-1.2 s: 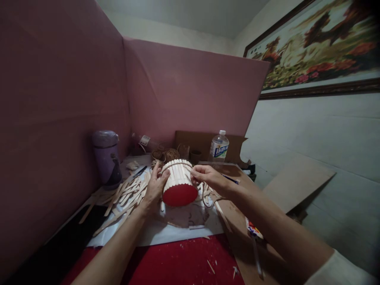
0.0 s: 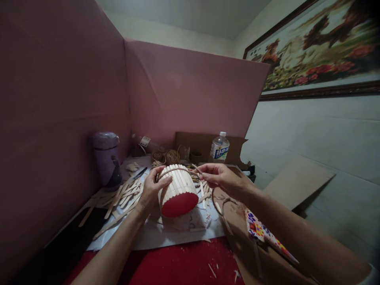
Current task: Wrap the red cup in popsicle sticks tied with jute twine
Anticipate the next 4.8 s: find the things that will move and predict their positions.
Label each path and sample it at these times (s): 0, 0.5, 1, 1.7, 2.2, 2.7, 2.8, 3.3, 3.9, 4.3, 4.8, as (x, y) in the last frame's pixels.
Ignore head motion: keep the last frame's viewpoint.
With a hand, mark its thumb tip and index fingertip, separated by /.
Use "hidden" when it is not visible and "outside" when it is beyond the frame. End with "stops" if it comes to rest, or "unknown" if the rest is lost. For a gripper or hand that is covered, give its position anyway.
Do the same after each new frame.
red cup covered in popsicle sticks: (177, 191) (181, 189) (188, 187) (186, 189) (183, 188) stops
length of jute twine: (213, 196) (215, 197) (207, 189) (205, 186) (205, 196) (206, 198) stops
left hand: (172, 176)/(167, 168) (172, 172)/(169, 164) (184, 177)/(188, 185) (178, 177)/(176, 168) (170, 181)/(176, 183) (176, 179)/(177, 182) (175, 179)/(177, 182) (172, 179)/(177, 185) (178, 179)/(180, 183) stops
right hand: (199, 177)/(195, 174) (203, 178)/(199, 181) (210, 176)/(214, 187) (200, 175)/(201, 180) (188, 177)/(192, 178) (188, 181)/(193, 183) (189, 182)/(193, 184) (188, 182)/(190, 185) (186, 183)/(191, 186) (186, 183)/(190, 186) (186, 180)/(191, 183)

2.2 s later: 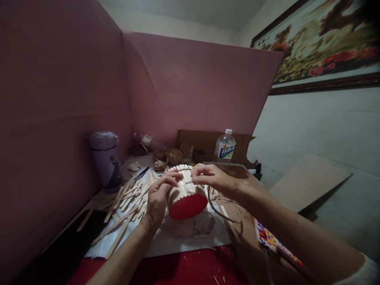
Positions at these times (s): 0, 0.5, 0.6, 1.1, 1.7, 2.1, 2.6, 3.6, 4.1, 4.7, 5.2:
length of jute twine: (210, 198) (208, 200) (208, 200) (208, 201) (209, 202) (208, 202) (208, 202) (211, 196) (214, 198) (219, 201) (213, 201)
left hand: (171, 184)/(177, 187) (177, 182)/(178, 186) (176, 182)/(179, 185) (173, 182)/(179, 188) (180, 182)/(182, 187) (181, 182)/(183, 189) (183, 184)/(182, 189) (183, 183)/(182, 187) (182, 182)/(182, 186) (177, 181)/(177, 183) (185, 184)/(189, 187)
right hand: (191, 181)/(195, 181) (191, 184)/(196, 187) (192, 185)/(196, 187) (191, 185)/(194, 189) (189, 186)/(195, 190) (188, 186)/(193, 190) (189, 183)/(194, 186) (200, 185)/(205, 189) (202, 189)/(204, 190) (207, 189)/(208, 192) (192, 186)/(199, 191)

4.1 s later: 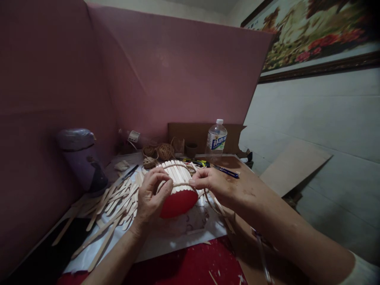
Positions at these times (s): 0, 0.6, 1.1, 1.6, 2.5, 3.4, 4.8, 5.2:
red cup covered in popsicle sticks: (176, 188) (176, 189) (170, 190) (168, 190) (168, 191) (162, 190) (156, 196) (155, 196)
length of jute twine: (205, 194) (210, 197) (204, 197) (204, 198) (204, 205) (194, 205) (159, 170) (154, 170)
left hand: (170, 180)/(171, 184) (165, 179)/(165, 182) (174, 182)/(178, 185) (168, 182)/(171, 187) (169, 184)/(172, 188) (145, 163)/(157, 163) (151, 192)/(158, 167) (150, 192)/(158, 165)
right hand: (192, 185)/(195, 186) (196, 186)/(197, 189) (180, 183)/(189, 188) (181, 185)/(189, 187) (182, 190)/(190, 192) (173, 191)/(183, 192) (158, 147)/(163, 147) (142, 145)/(142, 147)

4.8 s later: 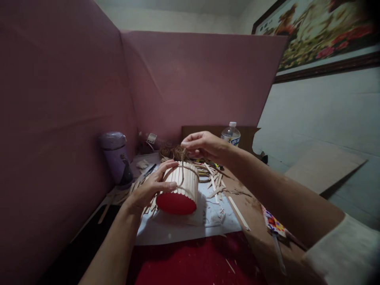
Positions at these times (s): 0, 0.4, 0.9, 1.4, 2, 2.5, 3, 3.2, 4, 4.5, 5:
floral hot glue gun: (274, 224) (274, 224) (274, 224) (274, 224) (284, 223) (288, 220) (290, 193) (275, 190) (207, 180) (204, 182) (202, 182)
length of jute twine: (183, 165) (174, 167) (181, 174) (174, 177) (176, 178) (176, 178) (177, 179) (177, 179) (177, 181) (174, 182) (173, 182)
left hand: (174, 184)/(179, 164) (174, 184)/(179, 162) (174, 185)/(174, 156) (177, 187)/(179, 178) stops
right hand: (182, 146)/(186, 146) (164, 145)/(164, 147) (196, 181)/(188, 182) (192, 174)/(187, 174) (298, 243)/(283, 219) (297, 223)/(279, 216) (292, 210)/(285, 207) (277, 207)/(280, 211) (203, 195)/(222, 203) (203, 199)/(220, 208) (205, 199)/(219, 209)

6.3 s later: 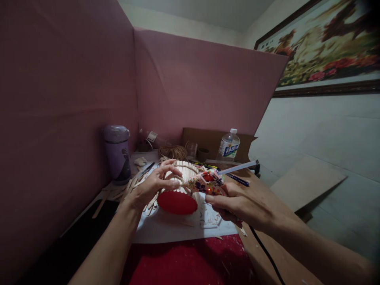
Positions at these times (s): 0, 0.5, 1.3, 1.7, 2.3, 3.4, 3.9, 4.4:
floral hot glue gun: (208, 181) (209, 182) (210, 182) (212, 183) (215, 184) (219, 187) stops
right hand: (200, 196)/(220, 207) (204, 196)/(218, 207) (208, 196)/(218, 204) (215, 198)/(215, 205) (213, 198)/(224, 214) (218, 202)/(233, 221) unknown

